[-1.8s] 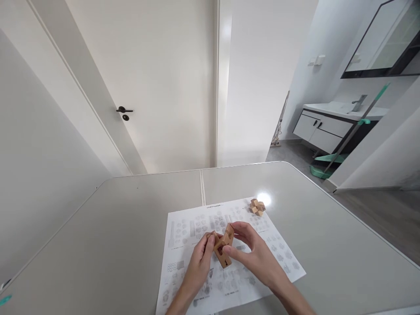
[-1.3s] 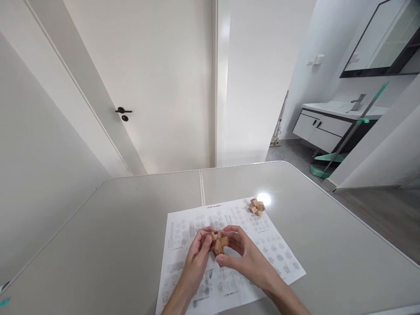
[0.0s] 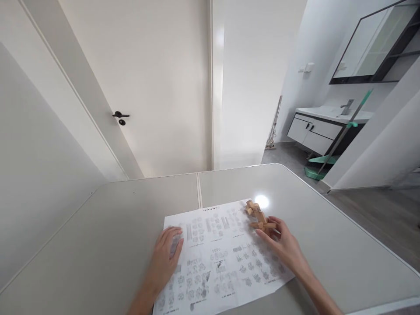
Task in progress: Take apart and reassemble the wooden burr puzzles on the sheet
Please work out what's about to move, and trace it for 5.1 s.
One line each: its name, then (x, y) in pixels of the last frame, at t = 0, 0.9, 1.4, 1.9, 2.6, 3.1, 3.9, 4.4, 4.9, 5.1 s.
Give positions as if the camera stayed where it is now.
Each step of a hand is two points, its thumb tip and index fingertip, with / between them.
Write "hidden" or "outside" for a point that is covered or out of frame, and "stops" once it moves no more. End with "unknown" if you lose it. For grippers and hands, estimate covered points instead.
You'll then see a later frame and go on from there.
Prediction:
small notched wooden block: (253, 208) (253, 208) (253, 208) (253, 208) (242, 204) (208, 234) (208, 238) (209, 236) (209, 240) (199, 231)
small notched wooden block: (253, 208) (253, 208) (253, 208) (253, 208) (242, 204) (206, 233) (205, 238) (207, 235) (210, 234) (218, 225)
small notched wooden block: (253, 208) (253, 208) (253, 208) (253, 208) (242, 204) (210, 234) (211, 236) (211, 234) (214, 233) (221, 222)
left hand: (181, 240)/(184, 234) (174, 237)/(170, 222) (172, 238)/(169, 223) (171, 237)/(169, 223) (171, 236)/(170, 224) (216, 244)/(212, 222) (216, 250)/(212, 226) (218, 249)/(214, 228) (218, 253)/(213, 229) (205, 238)/(199, 221)
right hand: (260, 231)/(269, 218) (262, 262)/(262, 266) unknown

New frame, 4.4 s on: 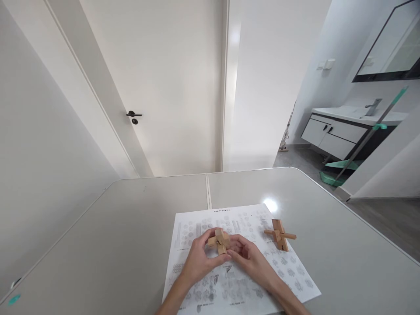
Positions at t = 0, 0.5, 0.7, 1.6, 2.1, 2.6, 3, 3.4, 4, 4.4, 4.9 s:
flat wooden piece with closed slot: (282, 234) (282, 234) (282, 234) (282, 234) (282, 234) (282, 234) (282, 234) (282, 234) (275, 236) (241, 250) (217, 269)
flat notched wooden piece: (280, 237) (280, 237) (280, 237) (280, 237) (280, 237) (280, 237) (280, 237) (280, 237) (278, 237) (241, 253) (211, 261)
flat notched wooden piece: (278, 234) (278, 234) (278, 234) (278, 234) (278, 234) (278, 234) (278, 234) (278, 234) (276, 234) (240, 242) (225, 256)
small notched wooden block: (220, 242) (220, 246) (209, 235) (187, 228) stops
small notched wooden block: (219, 241) (222, 240) (231, 230) (223, 237) (208, 243) (187, 237) (169, 232) (178, 234) stops
small notched wooden block: (223, 240) (225, 239) (234, 228) (228, 238) (215, 245) (198, 264) (199, 223) (192, 225) stops
left hand: (230, 257)/(225, 233) (230, 260)/(224, 234) (215, 242)/(210, 224) (220, 241)/(219, 256) (208, 247)/(206, 258) (182, 242)/(186, 247) (173, 233)/(167, 248) (180, 240)/(174, 249) (215, 250)/(213, 261) (236, 268)/(227, 233) (227, 287)/(216, 238)
right hand: (228, 248)/(224, 242) (226, 241)/(223, 240) (235, 232)/(232, 236) (229, 244)/(226, 235) (220, 252)/(214, 246) (204, 267)/(193, 251) (201, 227)/(200, 231) (204, 228)/(200, 227) (282, 238)/(283, 238) (250, 251)/(247, 249) (227, 263)/(221, 257)

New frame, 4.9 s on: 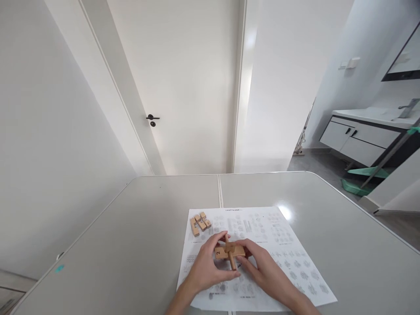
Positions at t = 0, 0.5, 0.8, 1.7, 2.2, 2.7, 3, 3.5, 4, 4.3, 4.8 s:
flat wooden piece with closed slot: (231, 255) (230, 255) (230, 250) (231, 252) (233, 244) (243, 241) (244, 237) (246, 243) (239, 241) (250, 251) (265, 241)
flat notched wooden piece: (223, 253) (224, 251) (223, 251) (238, 246) (238, 255) (245, 255) (248, 253) (252, 256) (242, 252) (251, 262) (267, 275)
flat notched wooden piece: (236, 250) (235, 248) (237, 247) (236, 243) (235, 240) (244, 234) (245, 232) (252, 237) (263, 257) (269, 251) (269, 251)
left hand: (239, 276)/(229, 232) (238, 274)/(228, 232) (239, 267)/(232, 233) (225, 244)/(231, 229) (245, 285)/(227, 223) (231, 236)/(231, 232) (247, 241)/(245, 237) (253, 248)/(239, 228) (240, 245)/(230, 232) (250, 254)/(235, 234) (266, 269)/(248, 247)
right hand: (240, 254)/(234, 249) (239, 253)/(237, 253) (239, 254)/(238, 256) (238, 250)/(241, 254) (243, 242)/(241, 248) (255, 242)/(255, 253) (257, 239)/(257, 251) (253, 237)/(252, 227) (260, 265)/(261, 241) (266, 263)/(258, 250) (278, 251)/(274, 250)

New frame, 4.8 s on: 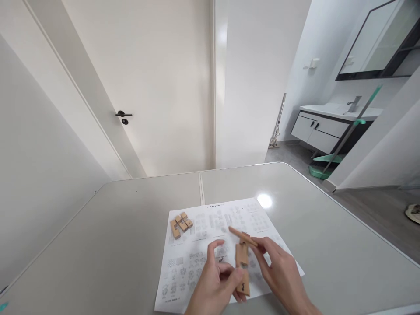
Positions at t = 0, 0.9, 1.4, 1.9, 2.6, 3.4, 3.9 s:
flat wooden piece with closed slot: (243, 236) (252, 254) (250, 244) (207, 252) (185, 251) stops
flat notched wooden piece: (242, 273) (236, 244) hidden hidden (176, 235) (179, 230) (179, 230)
flat notched wooden piece: (244, 254) (243, 248) (244, 237) (204, 243) (181, 242) stops
left hand: (243, 266)/(227, 245) (232, 242)/(233, 242) (246, 254)/(246, 229) (201, 261)/(210, 231) (178, 256)/(170, 226) (187, 218)/(187, 214) (156, 217)/(159, 217)
right hand: (255, 245)/(251, 244) (253, 238)/(250, 239) (259, 234)/(251, 230) (257, 238)/(252, 235) (250, 244)/(247, 242) (251, 242)/(248, 244) (252, 241)/(248, 244)

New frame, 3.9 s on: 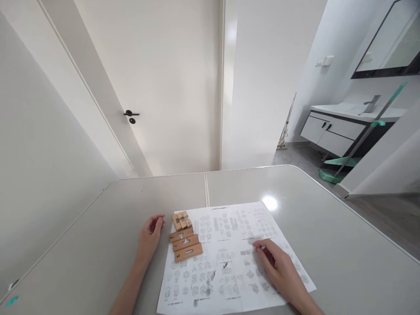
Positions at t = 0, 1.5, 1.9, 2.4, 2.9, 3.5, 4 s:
flat wooden piece with closed slot: (188, 253) (188, 253) (188, 253) (188, 253) (187, 255) (203, 264) (225, 244)
flat notched wooden piece: (181, 235) (181, 235) (181, 235) (184, 229) (170, 239) (176, 249) (189, 254)
left hand: (161, 217)/(163, 217) (172, 221)/(170, 228) (177, 225)/(173, 233) (177, 226)/(171, 238) (164, 241)/(171, 263) (176, 255)/(177, 259) (188, 257)/(186, 263)
right hand: (259, 248)/(255, 250) (269, 243)/(266, 245) (269, 243)/(265, 245) (266, 243)/(265, 246) (204, 259)/(196, 252) (216, 263)/(214, 264) (235, 234)/(245, 250)

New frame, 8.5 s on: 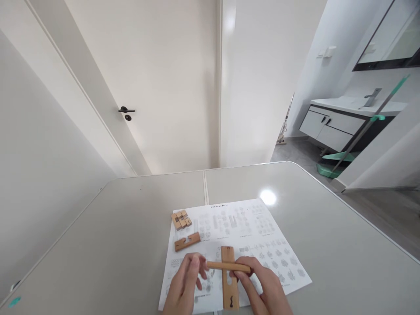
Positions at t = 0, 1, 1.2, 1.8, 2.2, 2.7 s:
flat wooden piece with closed slot: (228, 266) (212, 283) (185, 276) (178, 278) (203, 281) (207, 290)
flat notched wooden piece: (229, 279) (207, 293) (182, 290) (176, 294) (205, 301) (208, 305)
flat notched wooden piece: (187, 242) (187, 242) (187, 242) (193, 253) (213, 268) (217, 283)
left hand: (200, 254)/(208, 267) (203, 265)/(202, 283) (176, 268)/(179, 272) (167, 271)/(172, 273) (192, 265)/(196, 261) (197, 270)/(201, 264)
right hand: (237, 272)/(232, 272) (214, 287)/(212, 284) (202, 269)/(198, 252) (202, 250)/(202, 257) (228, 264)/(218, 268) (230, 276)/(217, 278)

